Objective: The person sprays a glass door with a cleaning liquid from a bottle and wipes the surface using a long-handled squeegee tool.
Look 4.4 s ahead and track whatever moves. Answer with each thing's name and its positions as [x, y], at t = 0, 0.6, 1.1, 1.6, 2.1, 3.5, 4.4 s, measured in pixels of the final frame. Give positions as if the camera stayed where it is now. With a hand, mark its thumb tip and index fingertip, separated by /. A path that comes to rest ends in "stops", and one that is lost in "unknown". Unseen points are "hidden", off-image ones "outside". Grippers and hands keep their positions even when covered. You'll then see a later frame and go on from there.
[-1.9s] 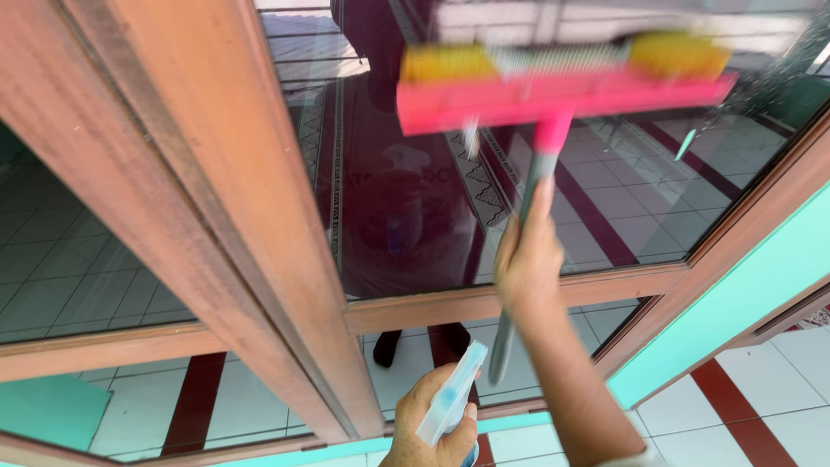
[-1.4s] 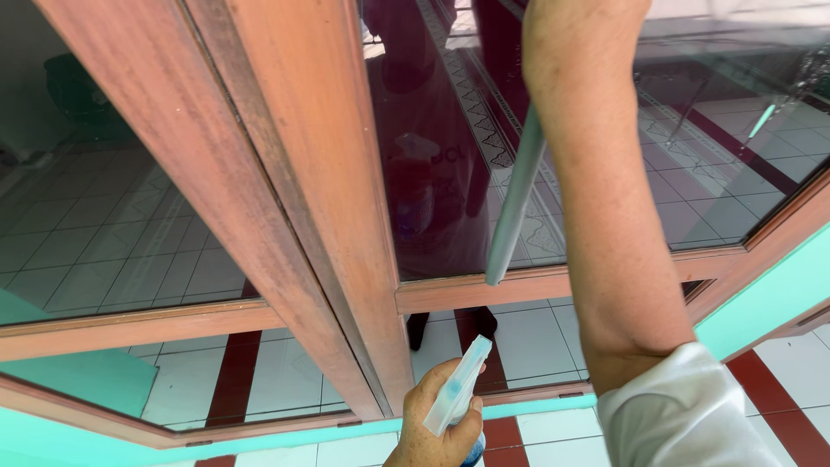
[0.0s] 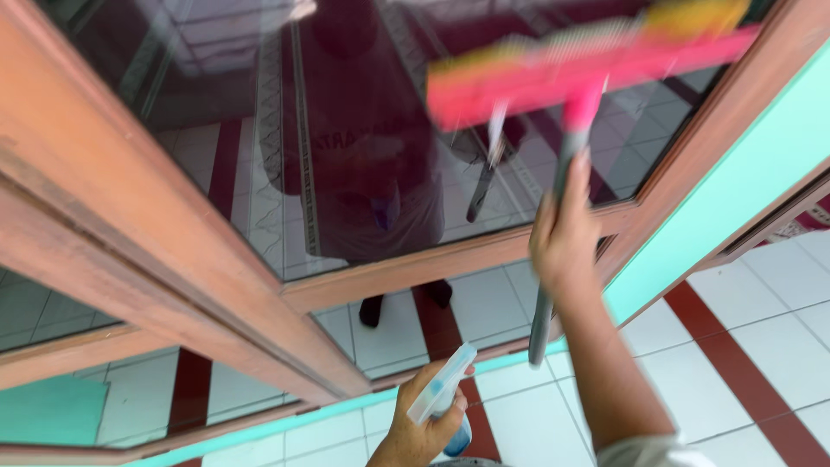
pink squeegee with long grey handle: [577, 130] outside [587, 176] [664, 43] [649, 89] [530, 68] hidden
blue spray bottle with translucent trigger head: [446, 402] [472, 395] [496, 389] [514, 390] [578, 381] hidden hidden
left hand: [457, 404]/[465, 368] [483, 397]/[485, 360] [509, 392]/[507, 356] [528, 389]/[528, 352] [591, 386]/[601, 362] unknown
right hand: [552, 194]/[585, 156] [643, 25]/outside [570, 227]/[599, 189] [627, 97]/[698, 40] [627, 127]/[705, 51] outside unknown

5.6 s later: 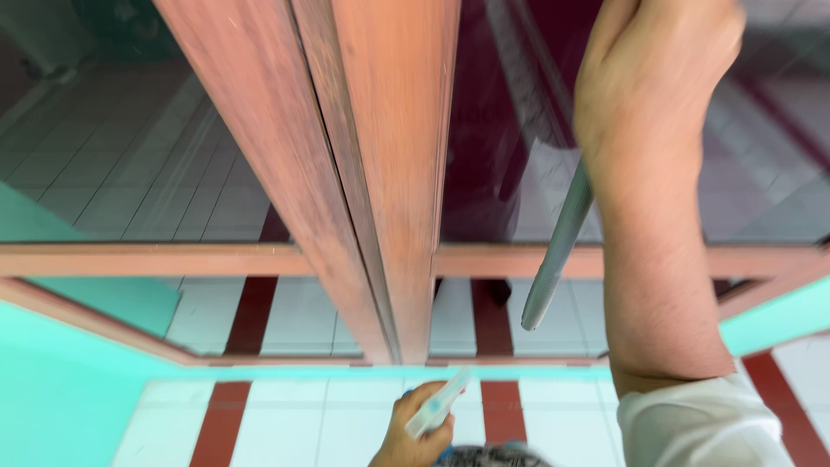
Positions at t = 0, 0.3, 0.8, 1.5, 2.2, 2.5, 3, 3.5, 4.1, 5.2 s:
pink squeegee with long grey handle: hidden [565, 145] [528, 251] [661, 94] [617, 269] [661, 291] [599, 246] [649, 250] [821, 161] [754, 58]
blue spray bottle with translucent trigger head: [437, 418] [432, 418] [436, 420] [465, 419] [476, 415] [474, 416] [472, 409] [564, 414] [708, 387] [737, 264]
left hand: [444, 421]/[453, 392] [446, 418]/[453, 389] [452, 423]/[461, 395] [480, 420]/[489, 390] [491, 416]/[499, 384] [491, 414]/[497, 381] [487, 408]/[494, 377] [567, 415]/[588, 391] [718, 403]/[751, 378] [784, 267]/[792, 179]

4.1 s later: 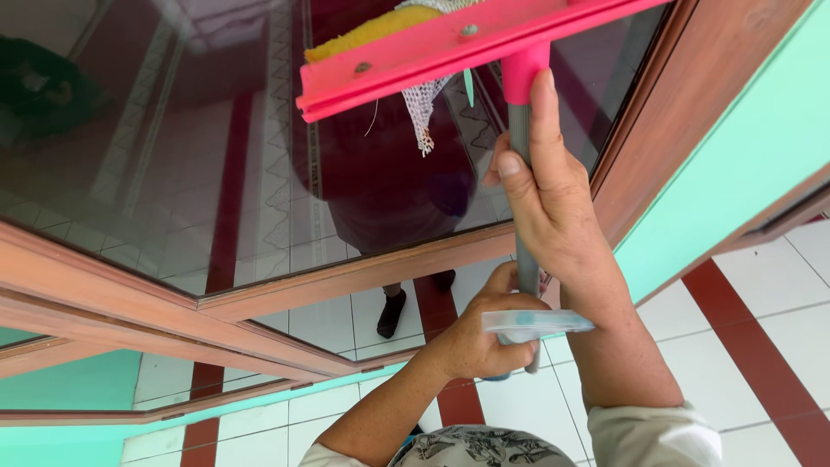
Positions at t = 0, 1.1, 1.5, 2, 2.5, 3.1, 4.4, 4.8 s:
pink squeegee with long grey handle: [521, 117] [473, 22] [481, 110] outside outside [386, 36] [206, 163] [135, 96]
blue spray bottle with translucent trigger head: [516, 335] [460, 234] [479, 322] [440, 240] [416, 269] [361, 377] outside outside
left hand: [526, 347]/[549, 318] [491, 229]/[487, 144] [502, 317]/[512, 264] [468, 228]/[459, 153] [442, 262]/[449, 198] [377, 380]/[384, 351] outside/[253, 446] outside/[279, 440]
right hand: [498, 151]/[547, 74] [482, 289]/[494, 244] [481, 339]/[509, 300] [463, 279]/[473, 238] [457, 290]/[462, 252] [417, 307]/[433, 278] [234, 280]/[236, 246] [165, 177]/[163, 113]

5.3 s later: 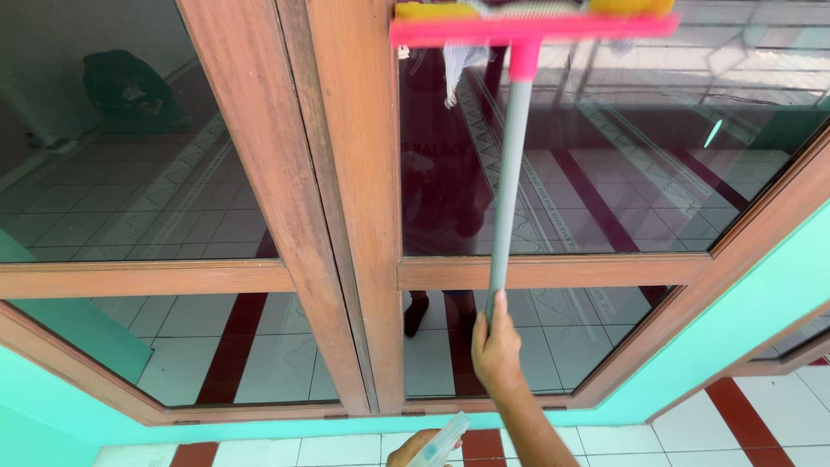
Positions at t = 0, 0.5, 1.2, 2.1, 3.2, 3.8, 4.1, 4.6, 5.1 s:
pink squeegee with long grey handle: [514, 143] [532, 72] [587, 98] [605, 127] [596, 186] [545, 206] [536, 201] [494, 195] [457, 263]
blue spray bottle with translucent trigger head: [438, 446] [425, 449] [413, 459] [420, 459] [465, 460] [466, 455] [454, 458] [427, 460] [409, 460]
left hand: [451, 457]/[451, 429] [444, 460]/[440, 429] outside/[435, 434] outside/[436, 433] [480, 460]/[478, 425] [482, 454]/[485, 426] [471, 458]/[474, 431] [442, 463]/[447, 435] [423, 463]/[430, 434]
right hand: [482, 310]/[504, 281] [500, 171]/[537, 125] [556, 164]/[598, 122] [567, 231]/[602, 197] [553, 304]/[581, 279] [512, 330]/[534, 306] [498, 334]/[521, 310] [467, 313]/[489, 287] [442, 404]/[459, 375]

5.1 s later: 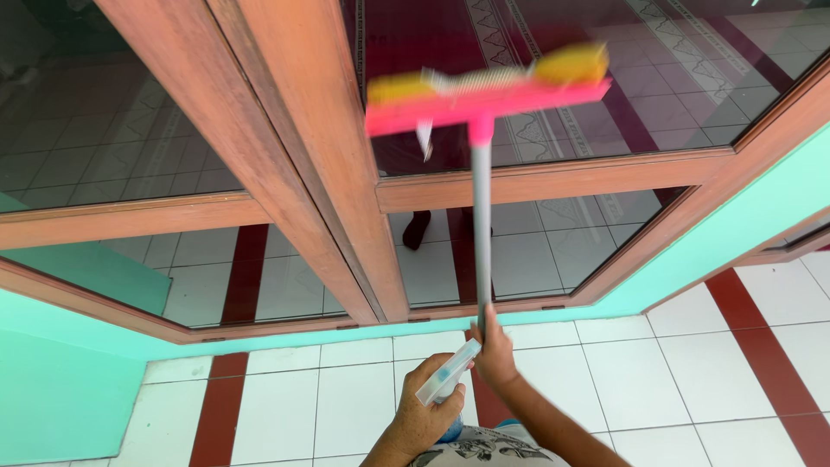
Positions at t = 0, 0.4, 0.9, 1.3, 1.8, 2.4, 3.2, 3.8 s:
pink squeegee with long grey handle: [481, 182] [511, 101] [483, 240] [622, 131] [551, 179] [592, 65] [575, 0] [511, 9]
blue spray bottle with translucent trigger head: [447, 387] [453, 388] [448, 390] [472, 397] [489, 394] [484, 394] [470, 393] [471, 378]
left hand: [462, 388]/[467, 360] [468, 387]/[475, 362] [461, 390]/[466, 363] [487, 396]/[494, 371] [503, 400]/[505, 367] [496, 396]/[499, 367] [479, 404]/[482, 373] [483, 383]/[483, 373]
right hand: [472, 327]/[488, 299] [480, 235]/[508, 201] [500, 373]/[511, 345] [576, 257]/[611, 227] [545, 334]/[561, 309] [556, 200]/[594, 167] [534, 137]/[576, 92] [497, 220]/[519, 186]

